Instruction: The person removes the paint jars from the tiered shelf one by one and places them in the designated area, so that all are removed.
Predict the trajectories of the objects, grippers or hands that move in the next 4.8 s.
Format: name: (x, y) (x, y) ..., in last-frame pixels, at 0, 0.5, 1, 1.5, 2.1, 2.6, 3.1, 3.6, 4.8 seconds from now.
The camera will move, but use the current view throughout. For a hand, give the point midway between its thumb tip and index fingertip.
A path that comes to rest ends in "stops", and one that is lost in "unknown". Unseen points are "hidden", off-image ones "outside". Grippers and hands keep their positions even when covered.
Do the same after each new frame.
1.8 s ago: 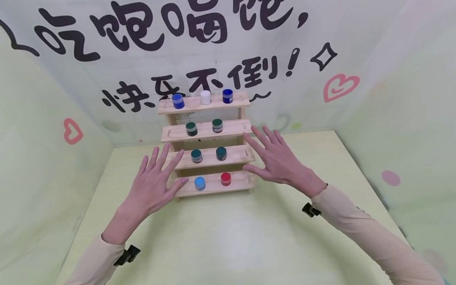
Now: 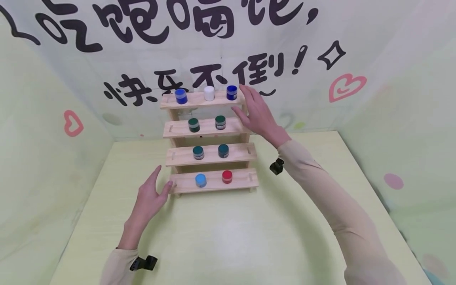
dark blue paint jar: (232, 93) (232, 93) (232, 92) (239, 91) (259, 90) (273, 100) (278, 114) (279, 128) (275, 146)
left hand: (165, 173) (171, 179) stops
right hand: (237, 95) (234, 86) (232, 89) (239, 88) (259, 88) (273, 98) (279, 113) (280, 127) (277, 147)

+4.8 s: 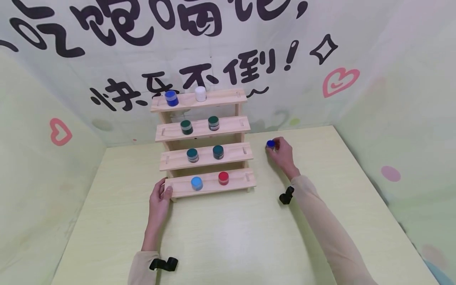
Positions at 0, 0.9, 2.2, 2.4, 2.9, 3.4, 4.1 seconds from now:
right hand: (273, 145) (273, 132) (249, 85) (239, 84) (216, 83) (202, 87) (204, 88)

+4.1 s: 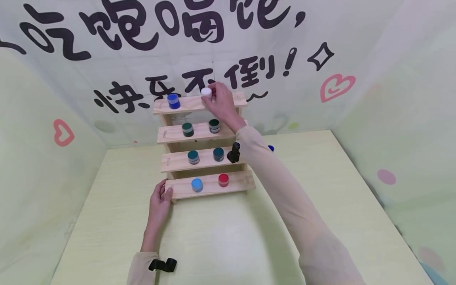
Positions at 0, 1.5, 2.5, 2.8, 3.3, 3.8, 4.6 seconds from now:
white paint jar: (206, 94) (254, 89) (281, 101) (286, 107) (291, 119) (291, 129) (287, 145)
right hand: (206, 92) (255, 87) (282, 99) (287, 106) (292, 118) (292, 128) (289, 144)

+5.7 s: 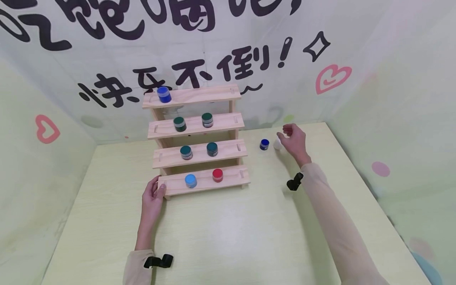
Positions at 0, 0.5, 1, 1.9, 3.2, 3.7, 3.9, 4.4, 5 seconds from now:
royal blue paint jar: (164, 95) (164, 95) (164, 95) (164, 95) (164, 95) (164, 94) (164, 94) (165, 93) (180, 91)
right hand: (282, 130) (278, 117) (267, 106) (232, 93) (179, 90) (166, 91) (163, 91) (163, 91) (178, 88)

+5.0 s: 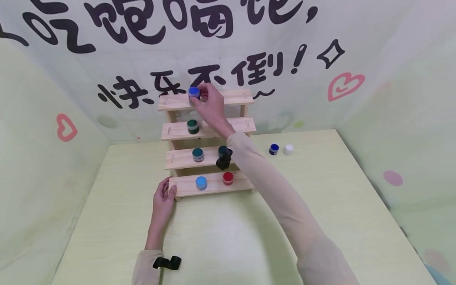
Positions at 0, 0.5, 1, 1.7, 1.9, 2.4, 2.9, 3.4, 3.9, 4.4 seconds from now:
royal blue paint jar: (194, 94) (209, 93) (225, 90) (248, 90) (255, 91) (270, 93) (283, 102) (293, 114) (302, 128) (306, 138)
right hand: (194, 91) (210, 90) (226, 88) (249, 88) (256, 88) (271, 91) (284, 101) (295, 113) (304, 126) (308, 137)

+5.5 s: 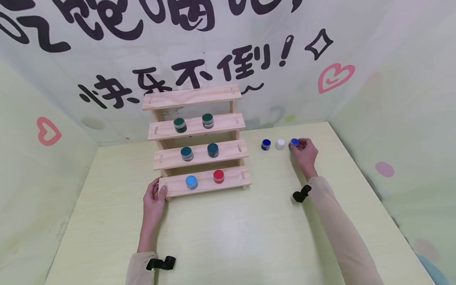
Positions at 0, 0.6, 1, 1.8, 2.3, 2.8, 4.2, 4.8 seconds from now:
dark green paint jar: (208, 120) (208, 120) (208, 120) (208, 120) (208, 120) (208, 120) (212, 119) (228, 117)
right hand: (297, 143) (300, 137) (295, 129) (270, 117) (250, 113) (231, 111) (211, 117) (228, 115)

